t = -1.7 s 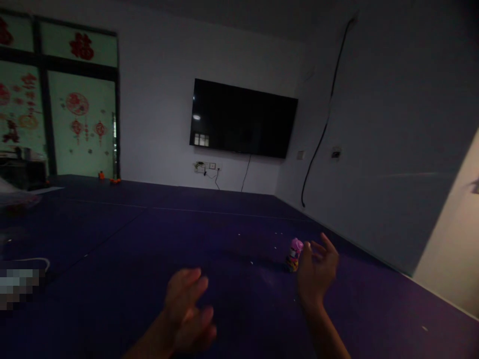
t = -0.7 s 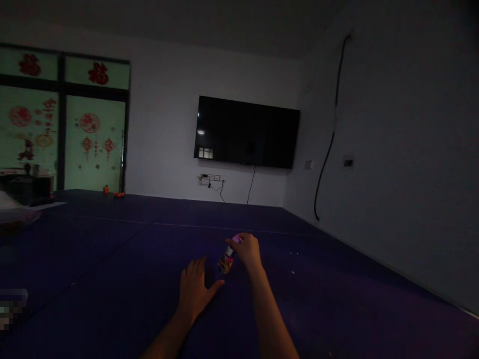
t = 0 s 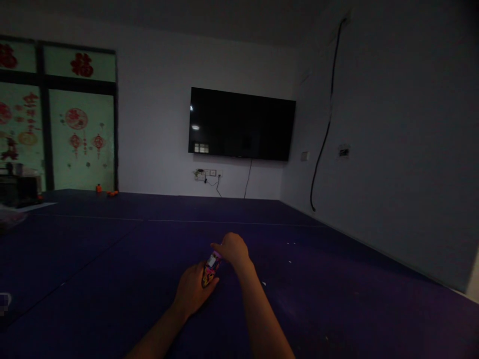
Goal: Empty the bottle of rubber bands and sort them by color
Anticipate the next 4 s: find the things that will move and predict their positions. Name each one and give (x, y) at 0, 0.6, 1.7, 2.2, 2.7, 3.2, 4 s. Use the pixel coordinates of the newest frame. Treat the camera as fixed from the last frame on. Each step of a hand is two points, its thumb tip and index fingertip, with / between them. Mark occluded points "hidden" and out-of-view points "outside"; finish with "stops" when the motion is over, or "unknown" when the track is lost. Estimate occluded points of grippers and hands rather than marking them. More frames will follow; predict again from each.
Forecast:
clear plastic bottle: (210, 269) (207, 268) (206, 261) (205, 262) (204, 260) (201, 256) (206, 261)
pink bottle cap: (218, 253) (217, 247) (218, 248) (217, 253) (220, 245) (243, 255) (276, 268)
bunch of colorful rubber bands: (208, 276) (205, 274) (202, 267) (202, 269) (200, 265) stops
left hand: (214, 277)/(210, 268) (213, 275)/(209, 267) (207, 269)/(205, 256) (203, 267)/(203, 256) (202, 267)/(202, 255) (193, 266)/(194, 252) (191, 267)/(197, 246)
right hand: (213, 245)/(222, 249) (210, 250)/(213, 249) (215, 257)/(211, 248) (212, 246)/(216, 252) (215, 250)/(213, 249) (274, 257)/(272, 254) (220, 263)/(218, 258)

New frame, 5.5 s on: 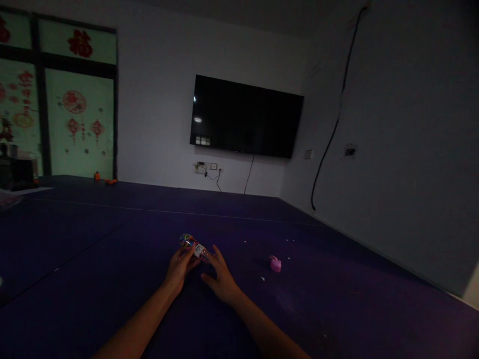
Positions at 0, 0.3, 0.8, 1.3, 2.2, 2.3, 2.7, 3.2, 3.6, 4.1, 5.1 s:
bunch of colorful rubber bands: (190, 243) (190, 242) (189, 244) (191, 243) (189, 245) (189, 243) (189, 243) (192, 244) (189, 244) (188, 243) (205, 266)
right hand: (203, 277)/(203, 252) (201, 281)/(202, 253) (207, 271)/(203, 263) (220, 270)/(216, 277) (208, 271)/(208, 275) (213, 266)/(214, 276) (213, 264)/(208, 265) (198, 280)/(202, 254) (201, 277)/(200, 256) (205, 274)/(201, 258) (215, 259)/(210, 272)

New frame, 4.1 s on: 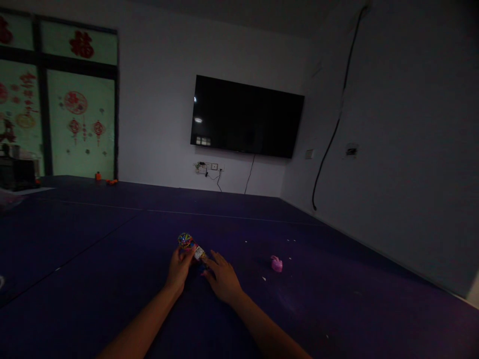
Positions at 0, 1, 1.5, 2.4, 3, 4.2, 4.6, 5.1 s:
bunch of colorful rubber bands: (189, 243) (206, 266) (205, 264) (200, 253) (203, 267) (205, 269) stops
right hand: (206, 275)/(202, 258) (216, 259)/(210, 272) (210, 263)/(205, 273) (202, 276)/(201, 255) (200, 285)/(201, 256) (212, 268)/(207, 270) (207, 267)/(204, 277) (214, 259)/(210, 277)

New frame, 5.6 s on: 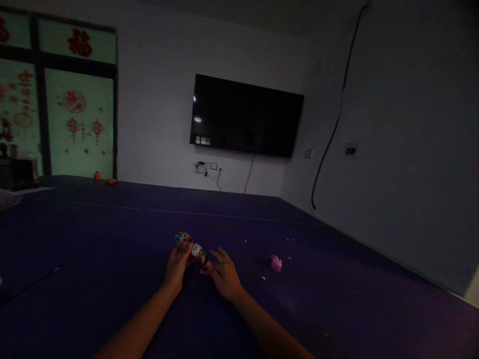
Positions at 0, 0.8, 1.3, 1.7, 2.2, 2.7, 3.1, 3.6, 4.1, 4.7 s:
clear plastic bottle: (191, 246) (200, 251) (193, 247) (188, 245) (191, 245) (203, 251) (195, 246) (188, 246) stops
left hand: (193, 245)/(190, 243) (202, 249)/(199, 247) (195, 246)/(190, 244) (191, 244)/(185, 243) (193, 244)/(191, 244) (205, 251)/(201, 246) (197, 246)/(190, 243) (192, 244)/(185, 243) stops
right hand: (208, 263)/(203, 274) (197, 282)/(202, 253) (200, 278)/(201, 258) (204, 273)/(201, 263) (206, 272)/(203, 254) (203, 282)/(203, 253) (203, 280)/(202, 257) (207, 273)/(202, 261) (217, 260)/(212, 269) (222, 262)/(216, 261)

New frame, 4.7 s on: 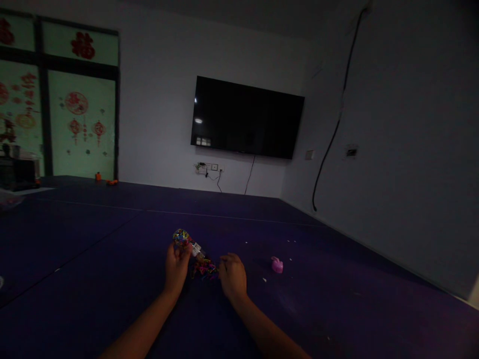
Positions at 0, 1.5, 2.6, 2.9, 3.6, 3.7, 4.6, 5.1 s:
clear plastic bottle: (189, 245) (202, 251) (187, 245) (188, 244) (202, 252) (202, 252) (191, 247) (187, 243)
left hand: (191, 245)/(185, 241) (204, 250)/(199, 245) (188, 243)/(184, 242) (189, 243)/(186, 241) (202, 251)/(200, 247) (202, 252)/(201, 248) (191, 244)/(188, 242) (190, 245)/(183, 238)
right hand: (223, 263)/(216, 263) (199, 280)/(202, 255) (205, 268)/(203, 261) (204, 271)/(203, 255) (197, 283)/(201, 252) (197, 284)/(201, 252) (199, 283)/(200, 260) (216, 257)/(209, 265)

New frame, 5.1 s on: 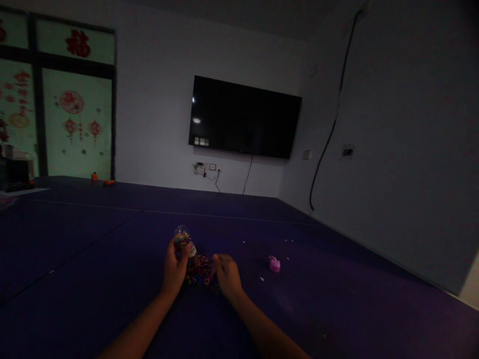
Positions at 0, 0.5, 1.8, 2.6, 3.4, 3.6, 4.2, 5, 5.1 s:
right hand: (214, 257)/(207, 265) (214, 266)/(206, 273) (217, 257)/(214, 273) (193, 288)/(189, 280) (199, 273)/(198, 276) (204, 269)/(200, 271) (203, 272)/(198, 262) stops

